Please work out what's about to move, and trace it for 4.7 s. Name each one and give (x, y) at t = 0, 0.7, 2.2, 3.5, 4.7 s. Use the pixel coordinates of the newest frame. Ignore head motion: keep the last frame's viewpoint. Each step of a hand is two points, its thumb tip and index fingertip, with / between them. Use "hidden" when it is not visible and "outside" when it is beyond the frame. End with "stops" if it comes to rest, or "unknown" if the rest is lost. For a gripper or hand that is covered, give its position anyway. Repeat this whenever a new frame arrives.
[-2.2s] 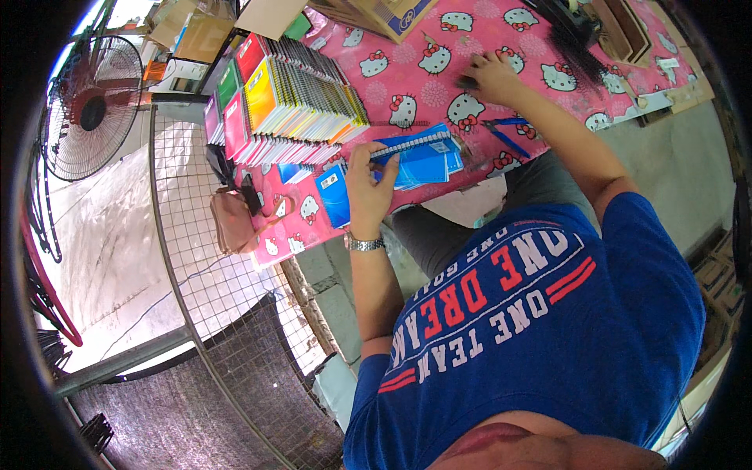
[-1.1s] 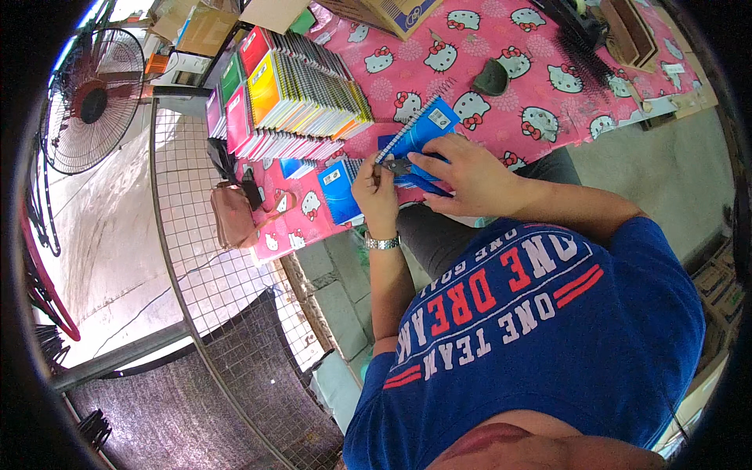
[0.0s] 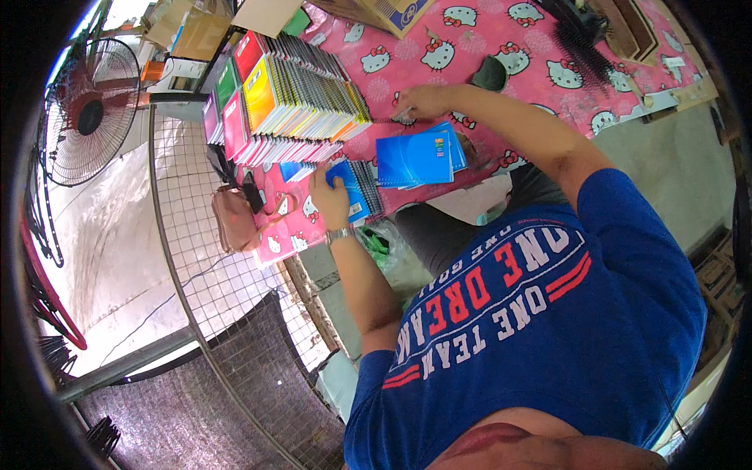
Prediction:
blue-handled pliers: (481, 120) (504, 117) stops
left hand: (337, 179)/(329, 165) (340, 200)/(326, 184) (440, 227)/(439, 222) (447, 228)/(447, 223) (459, 228)/(457, 224)
right hand: (405, 117)/(395, 113) (475, 90)/(451, 72) (487, 126)/(480, 107) stops

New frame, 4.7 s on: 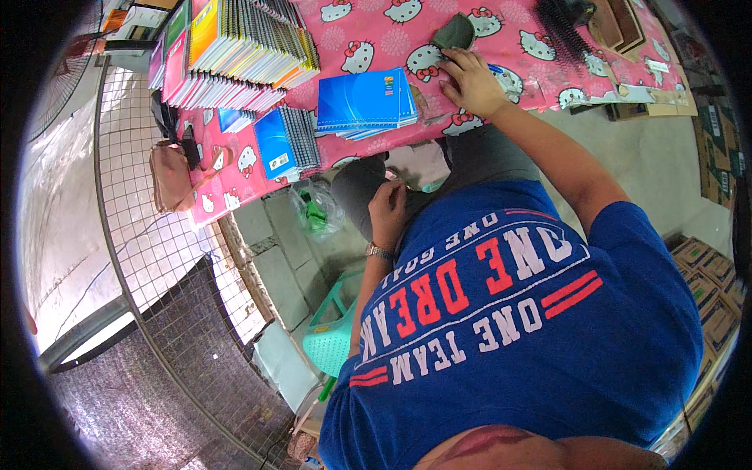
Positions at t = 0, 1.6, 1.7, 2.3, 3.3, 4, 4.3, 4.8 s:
small blue notebook: (358, 100) (358, 100) (358, 100) (358, 100) (359, 99) (377, 87) (386, 85) (386, 89)
black spiral coil: hidden hidden hidden (438, 163) (428, 110) (421, 85) (431, 84) (429, 87)
left hand: (402, 188)/(400, 183) (461, 155)/(457, 153) (456, 154)/(453, 150) (431, 194)/(425, 186) (375, 137)/(377, 115) (376, 86)/(372, 75) (388, 88)/(385, 76) (387, 91)/(384, 79)
right hand: (445, 82)/(441, 61) (458, 95)/(448, 70) (453, 91)/(446, 67) (451, 164)/(447, 137) (420, 123)/(411, 104) (417, 77)/(394, 62) (431, 74)/(406, 60) (428, 84)/(403, 71)

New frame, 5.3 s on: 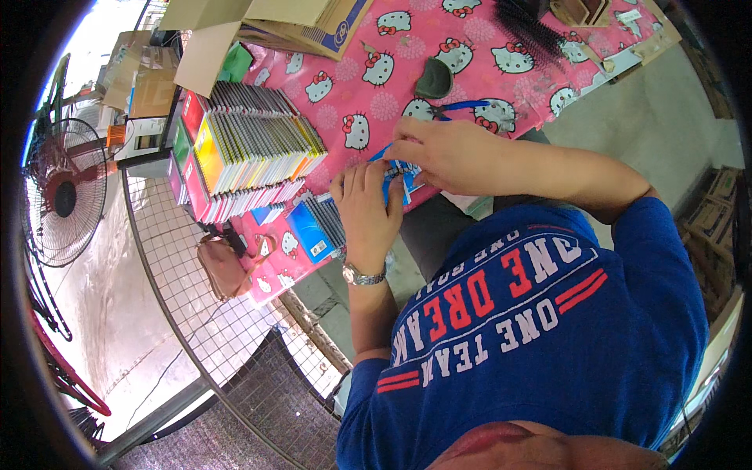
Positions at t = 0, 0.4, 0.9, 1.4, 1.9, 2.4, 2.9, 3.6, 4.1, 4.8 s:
blue-handled pliers: (455, 109) (455, 109) (455, 109) (455, 109) (455, 109) (455, 109) (455, 109) (455, 109) (413, 160) (368, 228)
dark green rubber pad: (434, 79) (434, 79) (396, 168) (394, 164) (373, 156) (384, 156) (376, 164) (428, 78) stops
small blue notebook: (388, 176) (387, 184) (376, 191) (375, 189) (373, 182) (377, 185) (379, 187) (371, 160) (371, 165) (360, 171)
black spiral coil: (411, 168) (432, 177) (425, 175) (423, 173) (411, 164) (402, 175) (395, 176) (362, 152) (361, 155) (351, 168)
left hand: (395, 179)/(385, 165) (395, 187)/(384, 173) (390, 191)/(369, 180) (392, 189)/(372, 176) (366, 193)/(351, 185) (376, 193)/(360, 183) (375, 192)/(357, 180) (345, 192)/(340, 187) (350, 198)/(341, 190) (347, 212)/(338, 202)
right hand: (417, 173)/(396, 156) (399, 154)/(387, 139) (399, 158)/(389, 149) (402, 163)/(394, 156) (388, 164)/(381, 157) (381, 165)/(376, 164) (375, 172)/(368, 168) (444, 114)/(435, 85) (437, 182)/(417, 136) (410, 241)/(381, 209)

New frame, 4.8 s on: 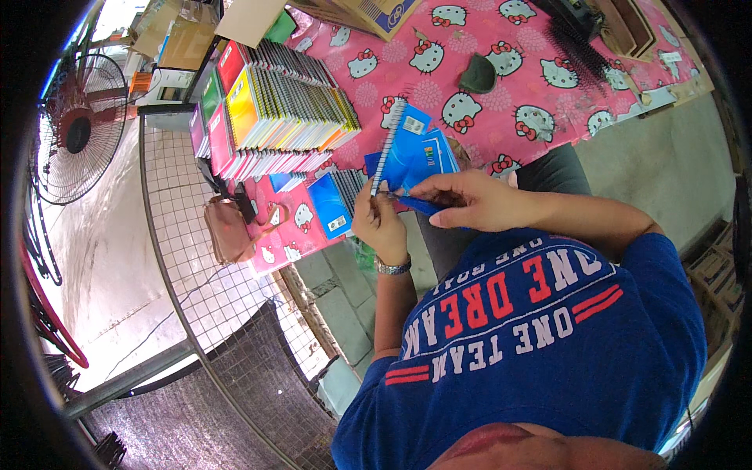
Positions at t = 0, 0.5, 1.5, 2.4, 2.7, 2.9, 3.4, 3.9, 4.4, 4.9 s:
blue-handled pliers: (417, 201) (489, 135) (507, 142) stops
dark green rubber pad: (477, 75) (477, 75) (477, 75) (477, 75) (477, 75) (477, 75) (472, 83) (453, 143) (440, 140) (426, 146)
small blue notebook: (398, 149) (328, 205) stops
small blue notebook: (421, 161) (421, 161) (406, 169) (420, 166) (422, 158) (427, 159) (425, 172) (427, 177) (416, 178) (424, 176)
black spiral coil: (388, 146) (341, 201) hidden hidden hidden hidden hidden hidden hidden hidden
black spiral coil: hidden hidden (553, 56) (458, 157) (458, 156) (443, 163) (465, 179) (473, 173) (457, 167) (442, 168)
left hand: (378, 188)/(371, 177) (315, 233)/(308, 229) (430, 196)/(428, 177) (415, 170)/(412, 159) (422, 167)/(420, 151) (431, 174)/(427, 154) (424, 178)/(407, 164) (434, 183)/(414, 168) (397, 185)/(384, 176) (404, 185)/(392, 175)
right hand: (440, 227)/(415, 191) (507, 130)/(505, 108) (552, 63)/(553, 56) (450, 155)/(431, 145) (454, 165)/(433, 151) (457, 169)/(442, 148) (468, 97)/(462, 74) (465, 164)/(436, 149) (452, 165)/(425, 153) (439, 156)/(410, 151)

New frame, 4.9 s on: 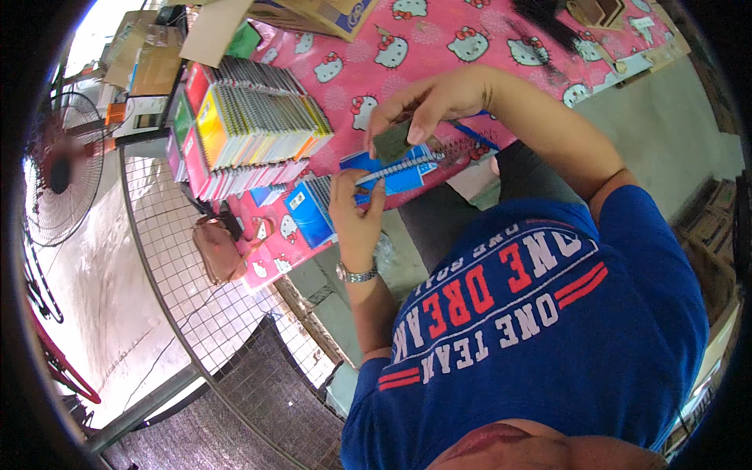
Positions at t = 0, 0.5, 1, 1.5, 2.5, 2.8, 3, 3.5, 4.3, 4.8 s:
blue-handled pliers: (469, 127) (469, 127) (469, 127) (463, 125) (422, 171) (467, 134) (470, 131) (478, 130) stops
dark green rubber pad: (394, 142) (384, 152) (411, 80) (449, 64) stops
small blue notebook: (391, 174) (395, 170) (395, 160) (389, 141) (332, 175) (301, 232) (316, 213) (310, 210) stops
black spiral coil: (417, 161) (417, 161) (404, 154) (376, 138) (332, 171) (329, 197) (327, 207) (321, 205) (321, 206) hidden
black spiral coil: hidden hidden hidden hidden hidden hidden hidden hidden (495, 21) (441, 152)
left hand: (381, 183)/(367, 175) (384, 178)/(366, 167) (380, 173)/(364, 164) (363, 175)/(358, 167) (316, 203)/(305, 194) (280, 203)/(274, 193) (305, 195)/(291, 183) (307, 208)/(291, 196) (396, 197)/(397, 180) (391, 174)/(386, 156)
right hand: (409, 150)/(381, 148) (402, 161)/(380, 155) (424, 99)/(411, 78) (483, 140)/(471, 108) (435, 182)/(410, 154) (487, 139)/(473, 114) (487, 115)/(479, 95) (522, 33)/(522, 27) (499, 32)/(485, 15) (433, 140)/(403, 135)

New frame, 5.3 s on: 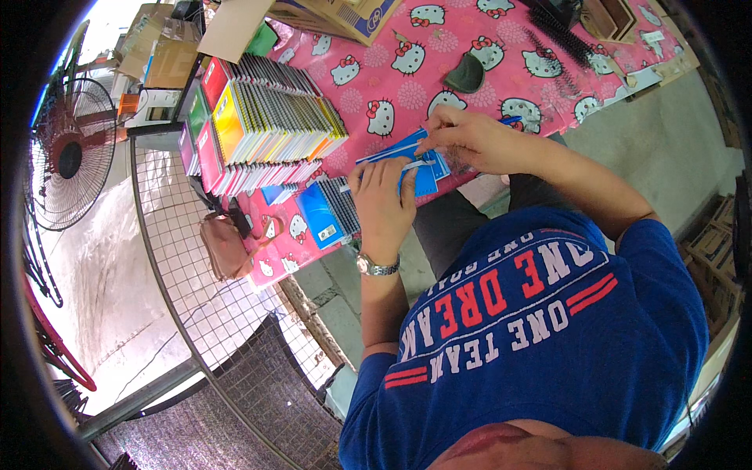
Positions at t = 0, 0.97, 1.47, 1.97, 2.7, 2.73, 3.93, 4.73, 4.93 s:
blue-handled pliers: (502, 123) (502, 123) (502, 123) (502, 123) (502, 123) (502, 123) (502, 123) (460, 133) (398, 191)
dark green rubber pad: (464, 74) (464, 74) (437, 99) (438, 144) (421, 146) (421, 146) (420, 95) (471, 91) (471, 91)
small blue notebook: (399, 170) (413, 176) (403, 181) (413, 177) (406, 175) (406, 175) (407, 167) (369, 158) (376, 155)
black spiral coil: (452, 161) (439, 173) (457, 176) (457, 174) (436, 160) (436, 161) (415, 161) (371, 142) (376, 140)
left hand: (412, 172)/(406, 162) (425, 178)/(417, 165) (414, 178)/(392, 168) (428, 184)/(409, 167) (392, 181)/(380, 170) (391, 181)/(379, 171) (392, 175)/(379, 166) (361, 179)/(356, 174) (366, 181)/(361, 176)
right hand: (454, 145)/(422, 146) (438, 170)/(419, 147) (440, 113)/(433, 91) (449, 164)/(423, 158) (429, 160)/(404, 153) (429, 158)/(403, 151) (415, 116)/(410, 103) (472, 153)/(467, 121) (430, 201)/(412, 163)

